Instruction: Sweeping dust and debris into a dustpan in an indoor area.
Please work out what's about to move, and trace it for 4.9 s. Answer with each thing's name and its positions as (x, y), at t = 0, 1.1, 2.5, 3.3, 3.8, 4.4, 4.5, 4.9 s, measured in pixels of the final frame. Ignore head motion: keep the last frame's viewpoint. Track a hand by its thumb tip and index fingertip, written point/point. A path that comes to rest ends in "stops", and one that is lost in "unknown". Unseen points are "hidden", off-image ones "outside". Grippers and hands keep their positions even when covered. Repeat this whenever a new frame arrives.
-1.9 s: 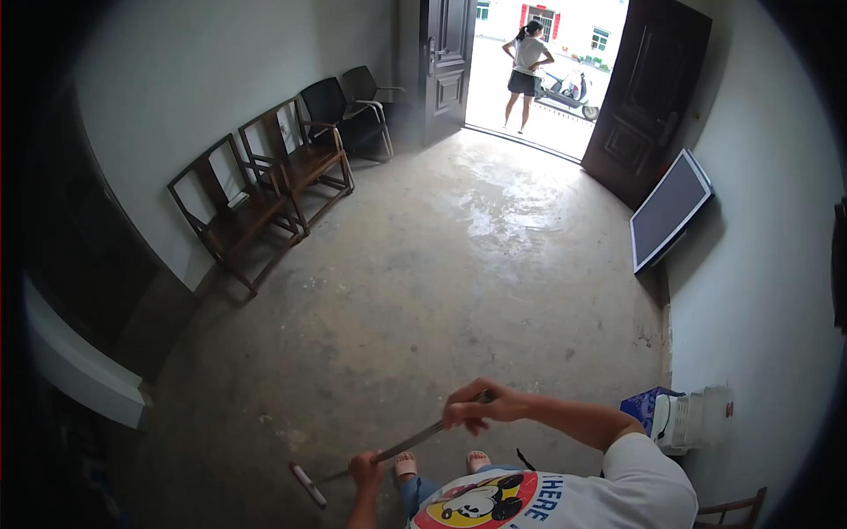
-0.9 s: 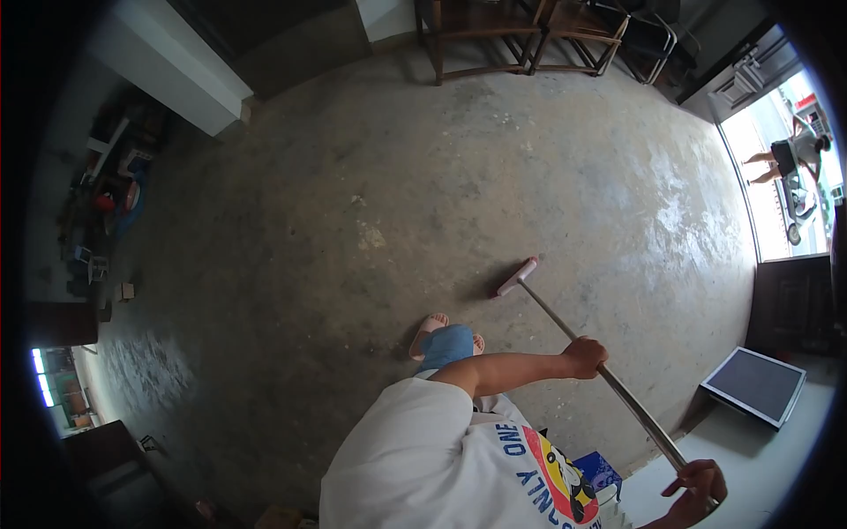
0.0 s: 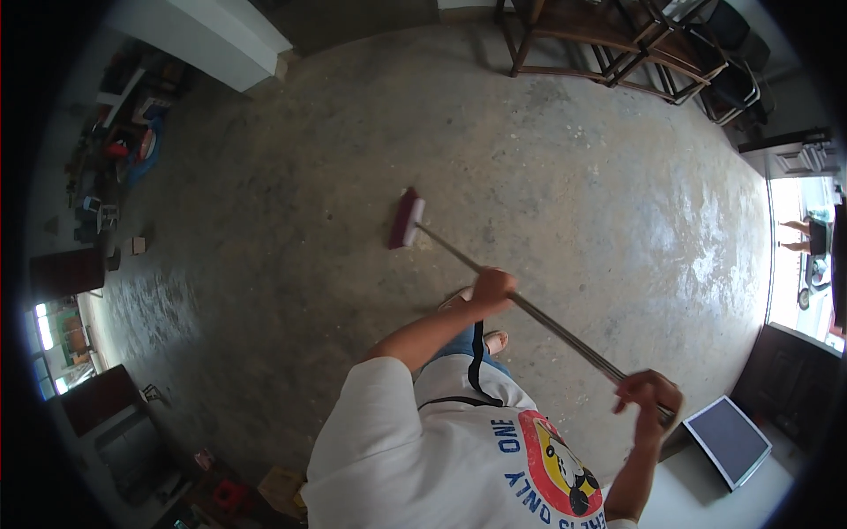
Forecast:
pink broom with metal handle: (474, 266) (486, 302) (560, 185) (675, 279) (617, 119) (703, 293) (710, 310) (717, 252)
left hand: (510, 299)/(506, 296) (516, 315)/(512, 316) (552, 240)/(551, 237) (662, 335)/(660, 334) (599, 177)/(599, 177) (666, 346)/(666, 344) (673, 360)/(674, 358) (676, 293)/(677, 290)
right hand: (646, 388)/(627, 401) (671, 384)/(657, 397) (709, 328)/(684, 337) (766, 458)/(747, 466) (742, 236)/(726, 241) (783, 370)/(766, 383) (781, 404)/(763, 416) (773, 396)/(760, 396)

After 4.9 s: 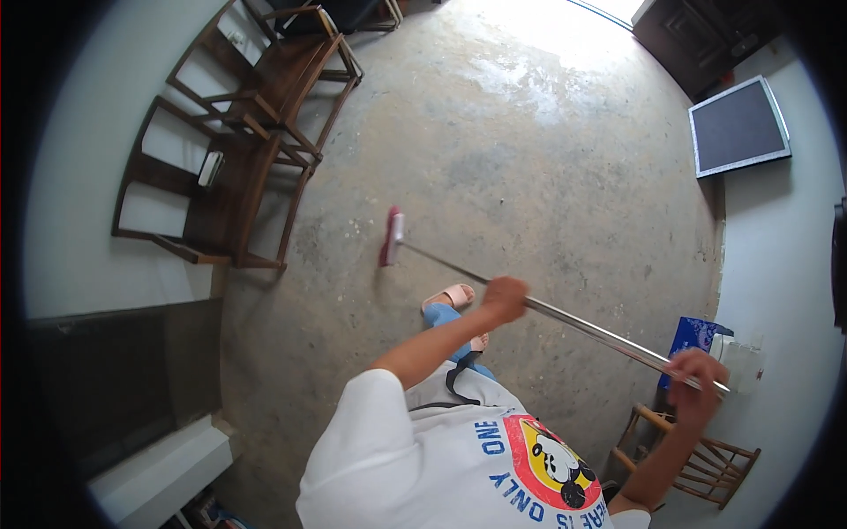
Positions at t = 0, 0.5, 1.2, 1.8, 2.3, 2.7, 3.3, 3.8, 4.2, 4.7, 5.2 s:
pink broom with metal handle: (479, 279) (560, 239) (479, 142) (448, 65) (581, 133) (619, 202) (495, 38) outside outside outside (557, 26)
left hand: (519, 304)/(517, 301) (579, 287)/(578, 285) (514, 187)/(513, 185) (468, 115)/(468, 114) (590, 200)/(589, 200) (622, 279)/(621, 277) (509, 86)/(508, 86) (412, 25)/(407, 23) (406, 27)/(402, 26) (477, 36)/(469, 37) (586, 78)/(580, 77)
right hand: (707, 368)/(683, 382) (732, 284)/(715, 314) (701, 183)/(684, 202) (569, 58)/(559, 65) (723, 159)/(707, 168) (787, 284)/(765, 301) (625, 75)/(613, 79) outside outside outside outside

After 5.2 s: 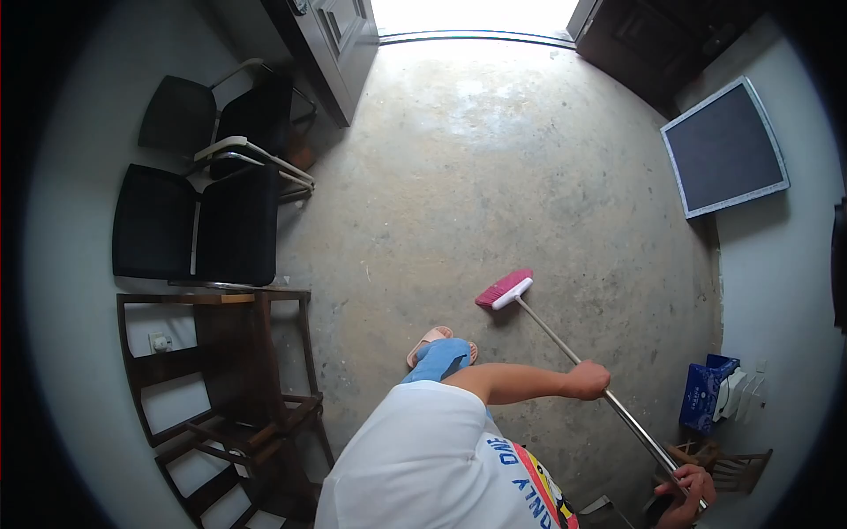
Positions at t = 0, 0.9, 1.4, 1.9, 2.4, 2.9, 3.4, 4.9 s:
pink broom with metal handle: (572, 356) (382, 139) (569, 235) (599, 202) (661, 224) (672, 217) (679, 297) (544, 310)
left hand: (600, 393)/(593, 387) (407, 190)/(406, 189) (579, 311)/(579, 309) (593, 267)/(592, 267) (636, 289)/(638, 293) (659, 277)/(659, 279) (634, 350)/(634, 352) (537, 178)/(535, 178)
right hand: (705, 479)/(685, 481) (487, 160)/(473, 172) (719, 281)/(691, 307) (750, 328)/(727, 343) (769, 251)/(758, 263) (791, 314)/(778, 319) (752, 331)/(738, 334) (459, 276)/(459, 278)

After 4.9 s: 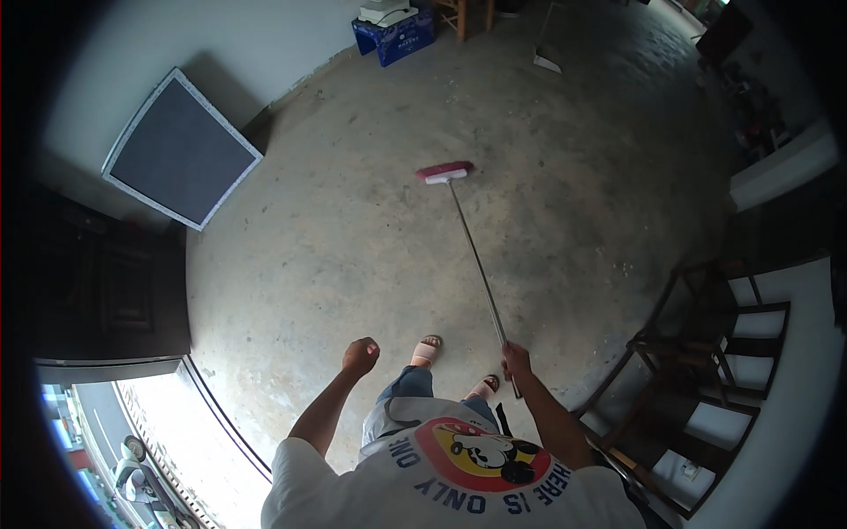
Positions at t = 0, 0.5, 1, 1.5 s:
pink broom with metal handle: (478, 262) (555, 273) (549, 139) (636, 173)
left hand: (376, 349)/(375, 350) (418, 293)/(417, 297) (499, 213)/(499, 219) (514, 189)/(519, 192)
right hand: (508, 351)/(505, 347) (625, 381)/(620, 379) (607, 204)/(604, 208) (725, 216)/(727, 221)

